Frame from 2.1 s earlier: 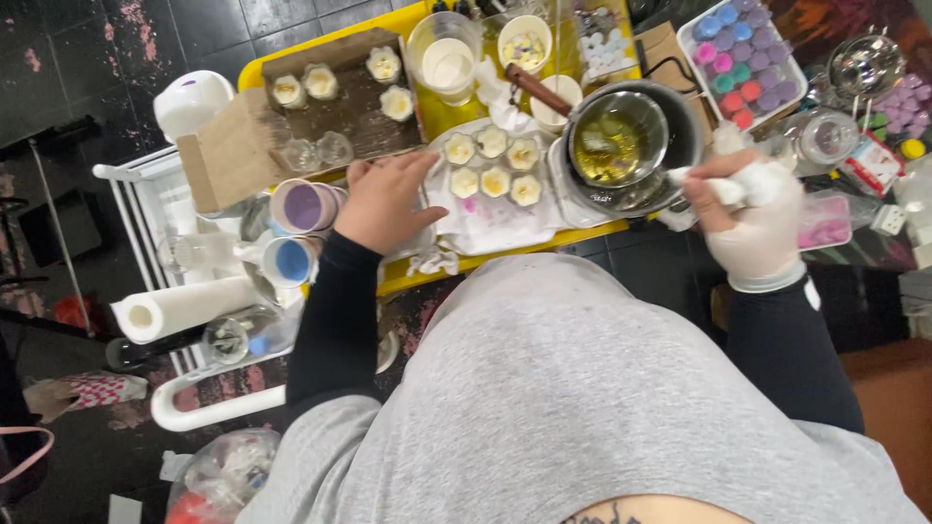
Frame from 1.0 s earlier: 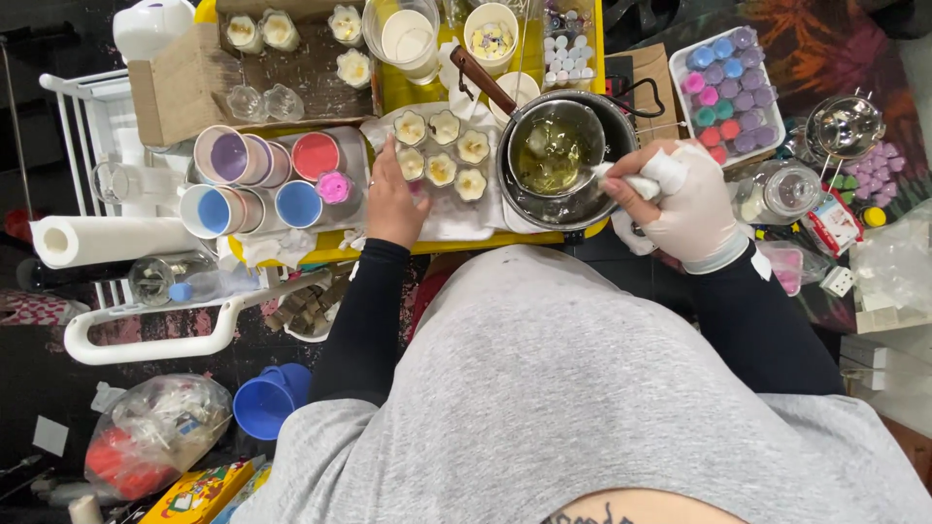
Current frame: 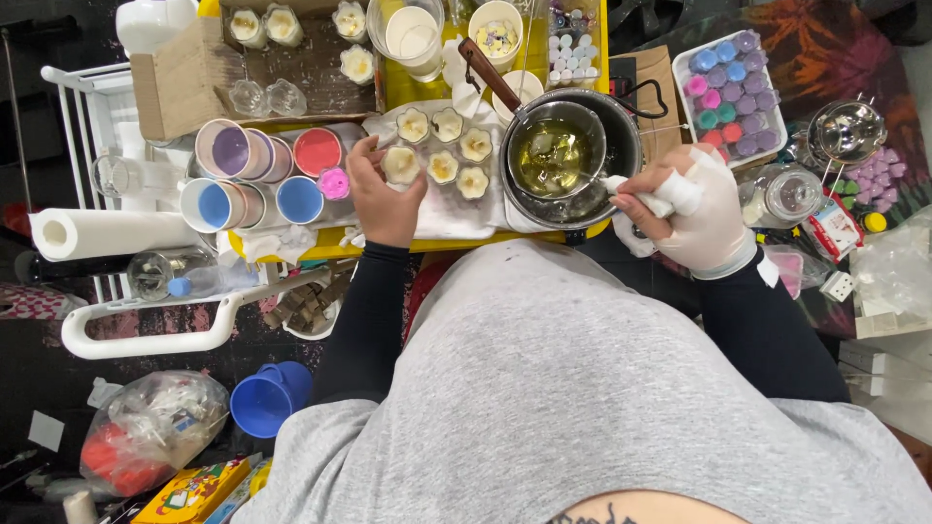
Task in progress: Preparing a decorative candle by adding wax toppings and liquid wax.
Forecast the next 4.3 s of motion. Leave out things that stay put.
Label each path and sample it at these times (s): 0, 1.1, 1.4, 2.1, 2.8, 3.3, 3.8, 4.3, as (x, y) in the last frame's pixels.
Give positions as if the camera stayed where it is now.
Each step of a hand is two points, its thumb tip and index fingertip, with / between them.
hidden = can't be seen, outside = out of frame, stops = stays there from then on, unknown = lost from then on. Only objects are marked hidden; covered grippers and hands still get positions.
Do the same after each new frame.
long metal spoon with white-wrapped handle: (615, 183) (685, 154) (662, 216) (647, 256) (636, 237) (661, 205) (672, 191) (674, 180)
flower-shaped glass with cream wax: (400, 166) (508, 163) (556, 169) (566, 179) (566, 193) (569, 179) (575, 171) (572, 170)
left hand: (423, 173)/(374, 138) (525, 180)/(500, 135) (581, 186)/(571, 141) (599, 182)/(574, 146) (592, 191)/(576, 158) (589, 194)/(578, 151) (593, 187)/(584, 145) (592, 183)/(584, 143)
right hand: (613, 200)/(629, 190) (756, 133)/(746, 143) (739, 210)/(742, 217) (641, 289)/(665, 285) (640, 254)/(667, 263) (727, 180)/(707, 200) (746, 163)/(723, 183) (745, 148)/(726, 166)

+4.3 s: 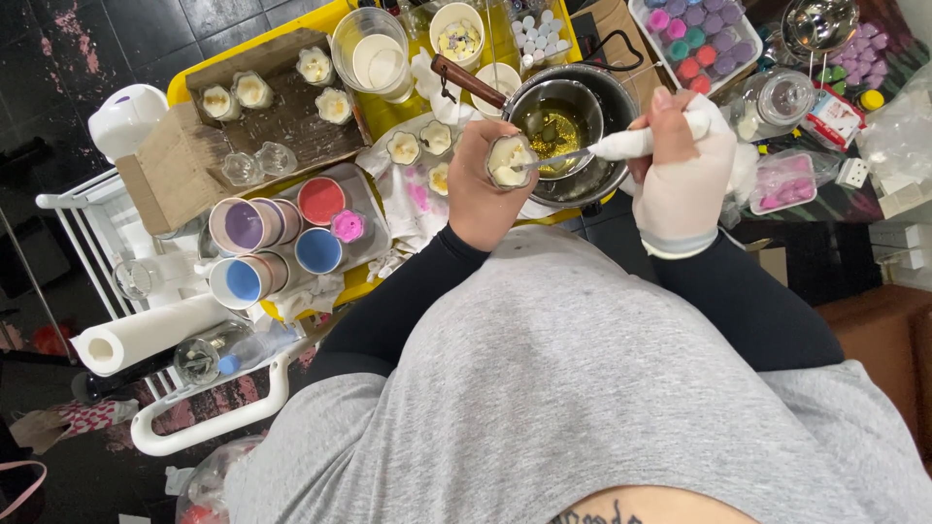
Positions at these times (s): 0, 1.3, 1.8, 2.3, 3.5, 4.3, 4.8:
long metal spoon with white-wrapped handle: (609, 147) (614, 165) (627, 125) (623, 122) (638, 120) (631, 135) (603, 155)
flower-shaped glass with cream wax: (510, 162) (481, 179) (493, 186) (487, 191) (491, 178) stops
left hand: (534, 168)/(512, 132) (522, 176)/(486, 142) (530, 184)/(484, 156) (529, 194)/(478, 164) (524, 194)/(494, 144) (517, 189)/(488, 135) (520, 191)/(496, 135)
right hand: (668, 97)/(656, 119) (610, 191)/(622, 179) (642, 95)/(650, 104) (640, 97)/(645, 103) (668, 103)/(676, 106) (651, 125)/(657, 126) (602, 180)/(614, 163)

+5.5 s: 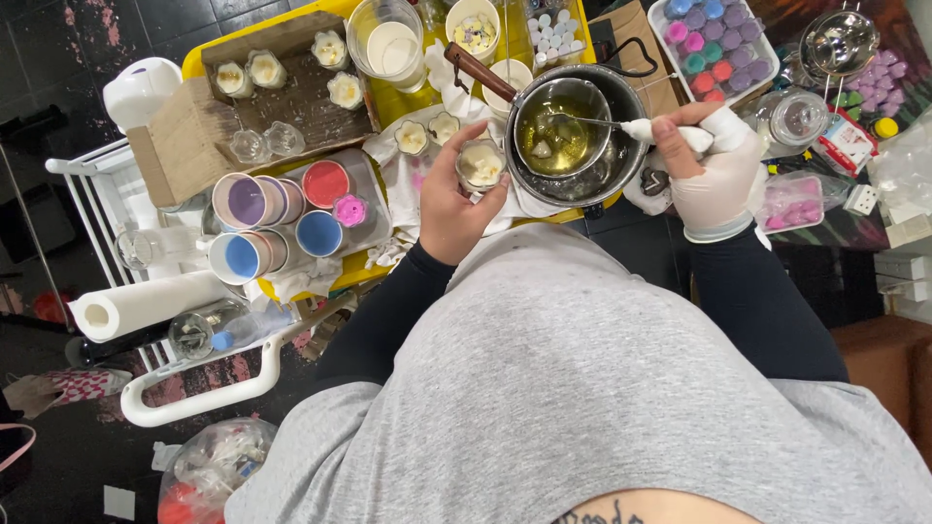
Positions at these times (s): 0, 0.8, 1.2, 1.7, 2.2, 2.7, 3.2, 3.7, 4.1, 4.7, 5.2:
long metal spoon with white-wrapped handle: (632, 128) (613, 155) (638, 140) (657, 133) (671, 173) (659, 160) (639, 157) (620, 172) (613, 186) (603, 176) (614, 151)
flower-shaped glass with cream wax: (481, 163) (483, 166) (482, 165) (501, 161) (530, 151) (534, 139) (523, 135) (526, 141) (534, 148) (527, 155) (523, 142)
left hand: (507, 182)/(483, 124) (510, 184)/(486, 127) (508, 182)/(486, 127) (520, 177)/(499, 125) (545, 180)/(539, 124) (564, 165)/(542, 115) (554, 160)/(531, 112) (556, 161)/(543, 121) (554, 168)/(547, 129) (548, 167)/(543, 134) (522, 150)/(530, 120)
right hand: (653, 127)/(661, 128) (622, 163)/(636, 157) (650, 145)/(670, 153) (707, 102)/(698, 120) (768, 167)/(761, 172) (706, 167)/(716, 173) (684, 169)/(692, 162) (643, 200)/(661, 184) (621, 215)/(643, 199) (620, 184)/(641, 194) (678, 118)/(665, 134)

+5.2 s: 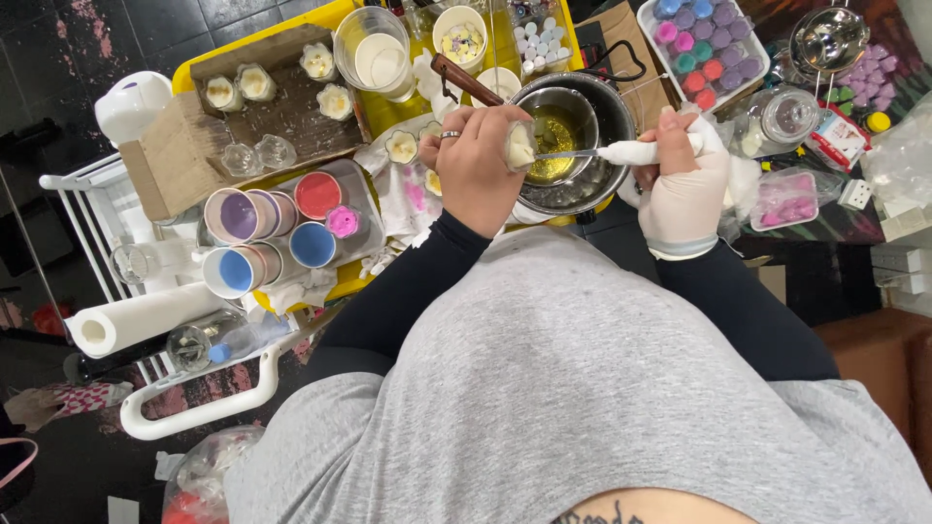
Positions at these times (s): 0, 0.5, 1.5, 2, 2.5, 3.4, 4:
long metal spoon with white-wrapped handle: (609, 153) (632, 150) (607, 174) (586, 195) (596, 187) (593, 162) (608, 167)
flower-shaped glass with cream wax: (517, 146) (515, 136) (506, 127) (509, 119) (506, 116) (474, 157) (515, 149)
left hand: (516, 154)/(523, 123) (500, 128)/(522, 108) (533, 155)/(520, 111) (535, 143)/(525, 106) (534, 137)/(519, 103) (525, 170)/(494, 135) (535, 162)/(526, 128)
right hand: (672, 119)/(659, 134) (699, 120)/(687, 128) (605, 218)/(617, 203) (594, 232)/(587, 232) (600, 228)/(596, 226) (601, 169)/(616, 167) (607, 193)/(627, 184)

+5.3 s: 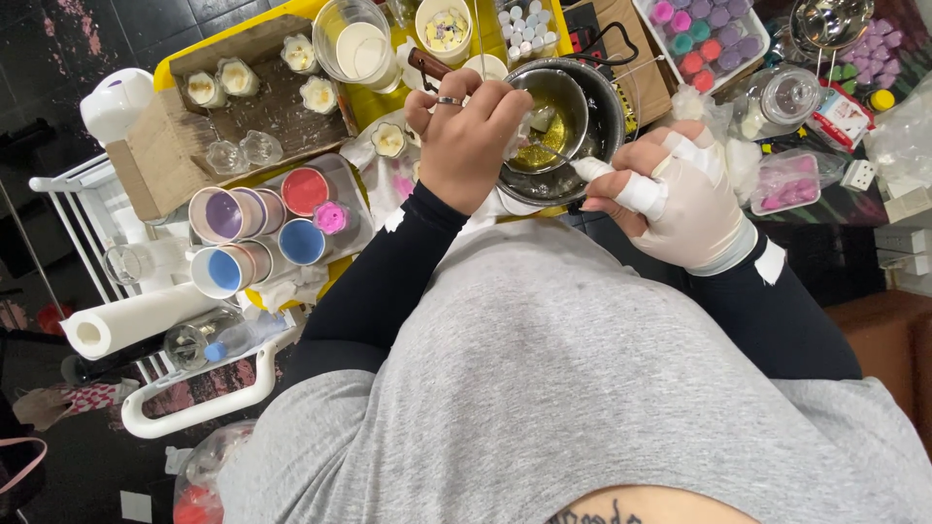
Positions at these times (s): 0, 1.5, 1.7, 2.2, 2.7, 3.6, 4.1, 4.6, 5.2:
long metal spoon with white-wrapped handle: (582, 167) (576, 172) (583, 170) (585, 156) (592, 139) (588, 154) (629, 126) (655, 121) (683, 82)
flower-shaped glass with cream wax: (514, 134) (512, 129) (506, 125) (466, 141) stops
left hand: (513, 122)/(524, 102) (500, 119)/(518, 98) (510, 133)/(511, 94) (517, 156)/(484, 119) (512, 162)/(483, 125) (499, 154)/(482, 122) stops
right hand: (584, 202)/(597, 191) (581, 214)/(592, 199) (585, 209)/(598, 195) (584, 169)/(600, 164) (597, 144)/(616, 149) (592, 179)/(604, 165) (666, 106)/(674, 111) (696, 87)/(708, 91) (742, 57)/(753, 72)

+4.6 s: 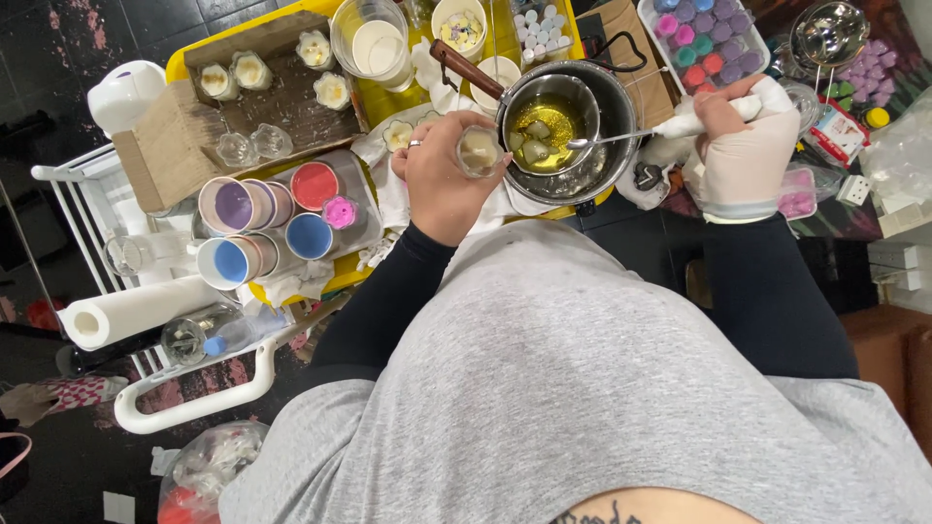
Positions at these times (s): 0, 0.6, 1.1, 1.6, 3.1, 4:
long metal spoon with white-wrapped handle: (664, 130) (694, 93) (593, 198) (585, 208) (595, 123) (605, 84)
flower-shaped glass with cream wax: (478, 151) (481, 147) (491, 133) (491, 135) (444, 167) (435, 187)
left hand: (509, 164)/(490, 128) (511, 159)/(492, 124) (523, 152)/(502, 114) (521, 155)/(500, 114) (491, 166)/(455, 142) (473, 174)/(438, 162)
right hand: (706, 98)/(718, 102) (753, 71)/(764, 85) (604, 240)/(612, 236) (603, 248)/(604, 249) (608, 107)/(620, 98) (637, 47)/(641, 29)

